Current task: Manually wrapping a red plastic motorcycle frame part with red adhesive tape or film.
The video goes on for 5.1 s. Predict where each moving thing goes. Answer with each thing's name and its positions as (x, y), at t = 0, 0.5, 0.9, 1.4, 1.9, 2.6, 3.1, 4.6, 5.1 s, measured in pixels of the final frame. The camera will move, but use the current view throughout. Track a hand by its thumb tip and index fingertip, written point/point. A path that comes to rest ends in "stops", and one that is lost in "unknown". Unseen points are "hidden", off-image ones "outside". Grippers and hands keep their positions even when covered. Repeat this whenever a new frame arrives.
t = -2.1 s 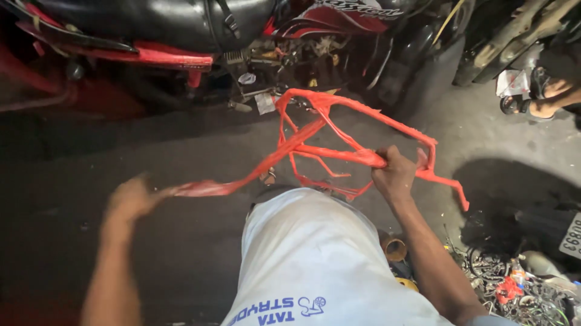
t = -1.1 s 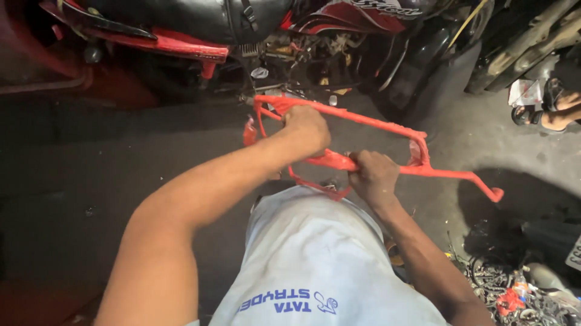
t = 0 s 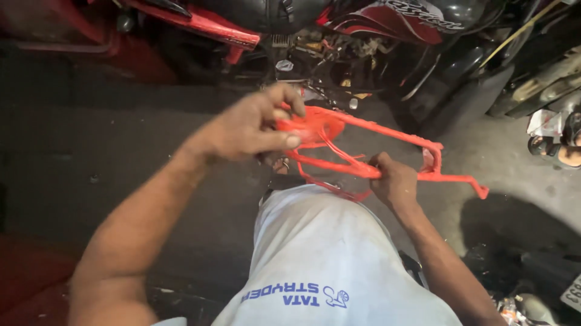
red-wrapped metal motorcycle guard frame: (359, 161) (365, 159) (368, 156) (343, 154) (338, 169) (335, 178) (340, 145) (378, 203) (410, 235)
red plastic wrapping strip: (304, 127) (268, 88) (251, 71) (320, 118) (321, 144) (327, 149) (387, 62) (368, 213) (402, 248)
right hand: (368, 168)/(373, 164) (382, 171)/(385, 167) (380, 168)/(387, 169) (378, 187)/(396, 153) (381, 160)/(383, 158) (367, 170)/(366, 171) (454, 125)/(454, 121) (371, 222)/(369, 219) (410, 250)/(413, 242)

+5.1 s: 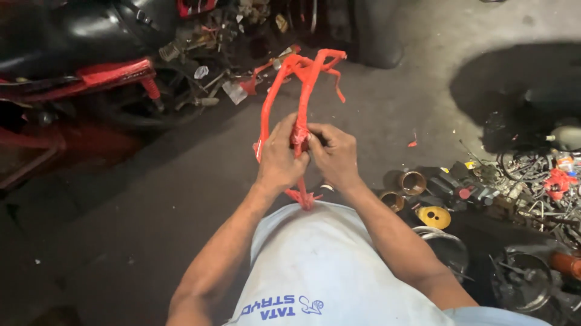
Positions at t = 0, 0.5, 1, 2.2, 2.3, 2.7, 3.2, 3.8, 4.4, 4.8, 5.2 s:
red-wrapped metal motorcycle guard frame: (298, 120) (309, 110) (315, 94) (206, 76) (201, 73) (197, 77) (201, 74) (245, 41) (306, 23) (331, 13) (330, 42)
red plastic wrapping strip: (300, 136) (318, 115) (325, 121) (236, 94) (235, 98) (219, 104) (230, 101) (268, 64) (309, 41) (324, 6) (331, 37)
left hand: (305, 149)/(298, 111) (318, 130)/(315, 98) (319, 141)/(317, 104) (220, 98)/(207, 67) (214, 99)/(203, 68) (203, 104)/(200, 74) (206, 94)/(206, 68) (247, 62)/(256, 32) (311, 46)/(306, 32) (323, 38)/(329, 23) (316, 64)/(323, 46)
right hand: (308, 133)/(306, 125) (323, 105)/(325, 102) (365, 72)/(365, 67) (230, 94)/(229, 86) (232, 96)/(232, 93) (211, 100)/(212, 94) (234, 83)/(238, 82) (278, 66)/(282, 52) (341, 0)/(342, 0) (331, 27)/outside (334, 44)/(341, 29)

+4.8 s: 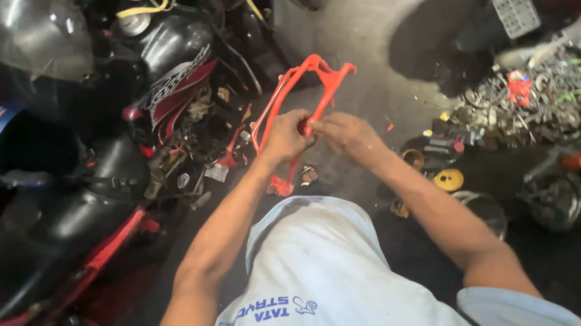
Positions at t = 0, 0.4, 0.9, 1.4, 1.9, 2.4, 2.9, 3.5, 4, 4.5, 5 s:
red-wrapped metal motorcycle guard frame: (309, 116) (323, 140) (353, 153) (383, 148) (399, 151) (409, 132) (385, 132) (383, 132) (390, 132) (386, 116) (380, 128)
red plastic wrapping strip: (310, 125) (334, 150) (372, 170) (408, 161) (413, 163) (421, 145) (406, 152) (400, 137) (402, 144) (392, 132) (411, 149)
left hand: (314, 138)/(311, 123) (321, 162)/(319, 146) (352, 173)/(357, 162) (384, 175)/(388, 167) (415, 173)/(427, 152) (413, 149)/(421, 123) (388, 149)/(388, 144) (395, 167)/(404, 155) (393, 152)/(397, 133) (362, 138)/(369, 125) (390, 148)/(390, 136)
right hand: (324, 136)/(313, 121) (339, 153)/(340, 142) (374, 175)/(380, 173) (408, 156)/(416, 153) (429, 145)/(428, 139) (429, 136)/(424, 121) (417, 149)/(409, 157) (393, 122)/(402, 124) (416, 145)/(407, 123) (402, 134)/(402, 127) (415, 145)/(416, 138)

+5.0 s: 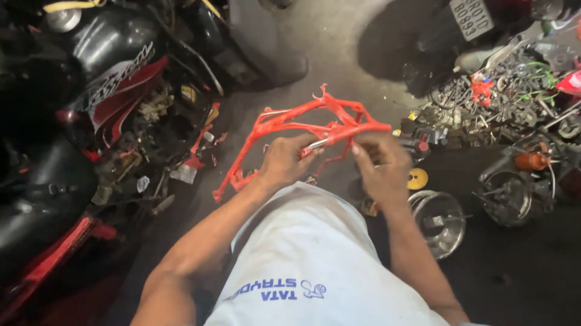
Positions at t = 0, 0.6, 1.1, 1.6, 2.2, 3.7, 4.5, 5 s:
red-wrapped metal motorcycle guard frame: (310, 131) (304, 124) (303, 138) (299, 152) (293, 139) (274, 146) (267, 165) (267, 163)
red plastic wrapping strip: (343, 152) (328, 152) (310, 159) (295, 127) (205, 120) (318, 139) (300, 151) (298, 149)
left hand: (321, 152)/(321, 139) (307, 145)/(306, 130) (304, 164)/(306, 142) (296, 134)/(298, 132) (212, 122)/(210, 103) (252, 146)/(250, 145) (225, 160)/(228, 151) (243, 166)/(241, 164)
right hand: (346, 148)/(349, 141) (325, 180)/(318, 164) (333, 134)/(338, 130) (325, 148)/(330, 147) (338, 142)/(347, 137) (316, 163)/(322, 150) (324, 175)/(316, 159) (327, 171)/(314, 155)

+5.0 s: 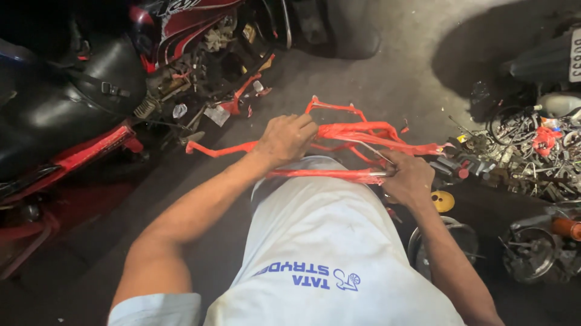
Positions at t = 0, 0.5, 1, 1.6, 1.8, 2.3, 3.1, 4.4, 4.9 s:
red-wrapped metal motorcycle guard frame: (329, 140) (331, 140) (328, 135) (337, 141) (337, 144) (340, 150) (345, 151) (386, 135) (388, 137)
red plastic wrapping strip: (377, 141) (339, 132) (282, 87) (260, 78) (270, 52) (323, 61) (309, 79) (360, 108) (366, 136)
left hand: (312, 137)/(311, 134) (303, 127)/(307, 93) (273, 72)/(279, 69) (231, 80)/(214, 82) (298, 117)/(295, 96) (333, 134)/(330, 134) (309, 141)/(307, 140) (359, 131)/(354, 123) (358, 127)/(357, 116)
right hand: (387, 172)/(381, 151) (388, 177)/(387, 154) (370, 174)/(379, 153) (394, 181)/(400, 170) (394, 184)/(401, 171) (388, 166)/(404, 144) (358, 166)/(372, 167) (406, 159)/(411, 160) (429, 163)/(431, 167)

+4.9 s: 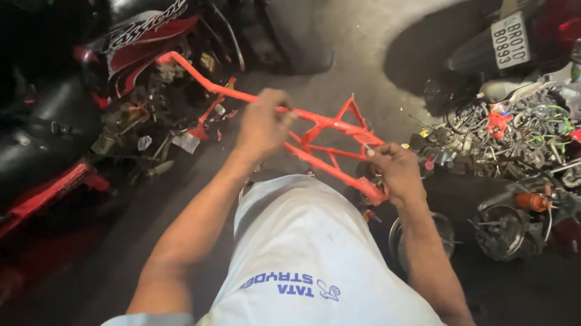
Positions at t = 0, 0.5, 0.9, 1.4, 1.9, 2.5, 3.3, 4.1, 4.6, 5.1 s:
red-wrapped metal motorcycle guard frame: (327, 136) (337, 154) (371, 167) (408, 140) (442, 136) (445, 45) (474, 33) (482, 52) (473, 61) (470, 12)
red plastic wrapping strip: (307, 138) (323, 152) (357, 152) (419, 125) (423, 128) (441, 58) (468, 59) (473, 103) (468, 121) (455, 76)
left hand: (294, 129)/(291, 119) (309, 159)/(303, 156) (375, 183)/(372, 180) (404, 153)/(405, 142) (430, 151)/(430, 145) (431, 60)/(435, 60) (460, 44)/(459, 48) (464, 71)/(465, 71) (461, 75)/(459, 75) (457, 22)/(457, 24)
right hand: (367, 154)/(370, 157) (386, 178)/(386, 180) (402, 192)/(401, 192) (415, 186)/(413, 180) (434, 155)/(435, 151) (443, 87)/(451, 88) (465, 84)/(467, 85) (475, 118)/(480, 116) (476, 143)/(476, 143) (459, 98)/(458, 103)

